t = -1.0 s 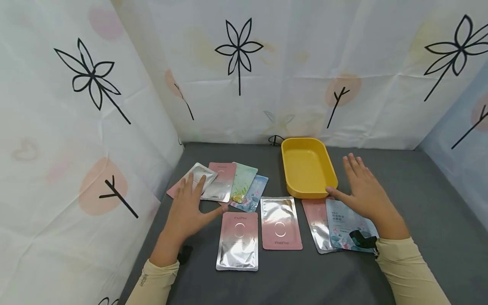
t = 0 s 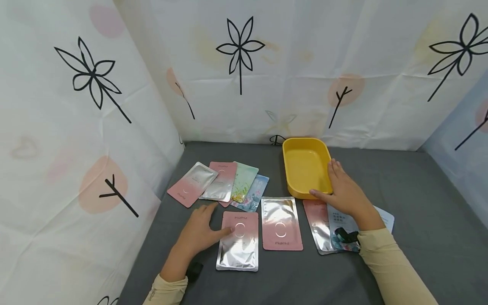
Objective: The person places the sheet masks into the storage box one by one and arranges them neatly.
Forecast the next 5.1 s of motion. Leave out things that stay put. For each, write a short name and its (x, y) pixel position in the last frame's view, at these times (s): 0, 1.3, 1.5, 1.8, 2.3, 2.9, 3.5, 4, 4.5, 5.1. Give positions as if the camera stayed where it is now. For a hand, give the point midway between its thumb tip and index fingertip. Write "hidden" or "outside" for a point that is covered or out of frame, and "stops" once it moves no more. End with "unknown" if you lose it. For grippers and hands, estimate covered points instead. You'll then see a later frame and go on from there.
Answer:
pink and silver sheet mask packet: (239, 241) (229, 240) (228, 239) (226, 239) (226, 232) (243, 216) (254, 194) (268, 175) (280, 168) (281, 164)
left hand: (224, 217) (225, 230) (223, 231) (223, 232) (223, 223) (237, 207) (248, 185) (262, 168) (275, 159) (274, 154)

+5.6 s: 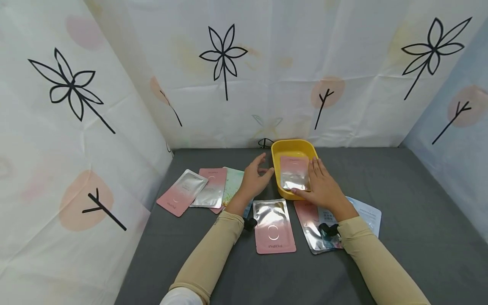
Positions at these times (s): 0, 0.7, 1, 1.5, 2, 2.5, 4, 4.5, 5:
pink and silver sheet mask packet: (182, 192) (182, 192) (182, 192) (182, 192) (186, 192) (187, 194) (198, 188) (226, 179) (250, 178)
left hand: (269, 161) (236, 168) (217, 171) (192, 176) (181, 182) (184, 189) (193, 178) (217, 171) (241, 169)

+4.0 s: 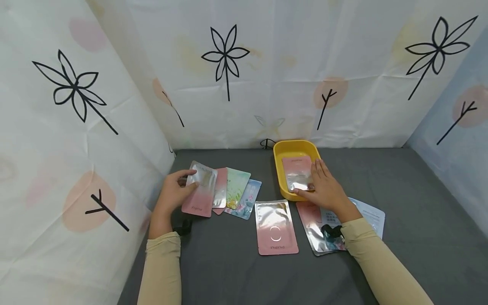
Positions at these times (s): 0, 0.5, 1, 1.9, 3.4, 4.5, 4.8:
pink and silver sheet mask packet: (200, 189) (228, 179) (253, 178) (268, 174) (297, 170) stops
left hand: (195, 178) (219, 171) (243, 170) (258, 166) (246, 166) (198, 176) (203, 178)

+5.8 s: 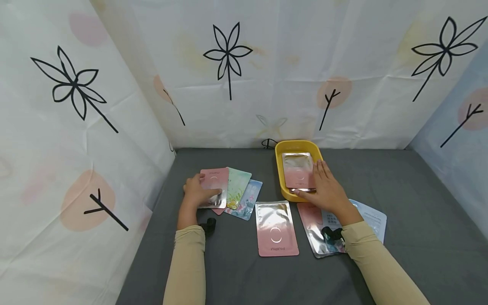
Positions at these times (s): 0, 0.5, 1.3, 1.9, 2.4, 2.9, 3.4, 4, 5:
pink and silver sheet mask packet: (212, 188) (210, 189) (209, 190) (210, 188) (211, 187) (214, 183) (222, 177) (250, 172) (264, 167)
left hand: (210, 182) (207, 184) (207, 186) (204, 180) (201, 178) (204, 173) (215, 167) (241, 162) (255, 157)

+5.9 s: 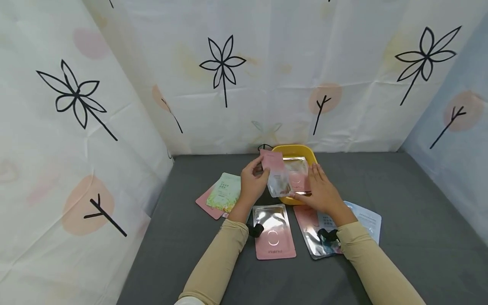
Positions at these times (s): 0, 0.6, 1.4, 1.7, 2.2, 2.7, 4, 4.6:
pink and silver sheet mask packet: (276, 173) (290, 172) stops
green floral sheet mask packet: (225, 192) (225, 192) (225, 192) (230, 189) (228, 190) (228, 192) (230, 191) (241, 187)
left hand: (266, 161) (261, 166) (229, 182) (225, 185) (225, 186) (222, 184) (226, 179) (237, 176)

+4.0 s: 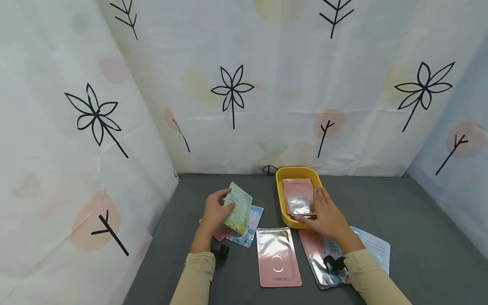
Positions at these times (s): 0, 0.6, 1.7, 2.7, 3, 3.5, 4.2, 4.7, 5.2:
green floral sheet mask packet: (237, 208) (248, 205) (270, 194) (277, 191) (279, 192) (280, 194) (298, 199) stops
left hand: (232, 196) (243, 194) (265, 185) (270, 182) (273, 183) (274, 183) (274, 188) (262, 193) (242, 194)

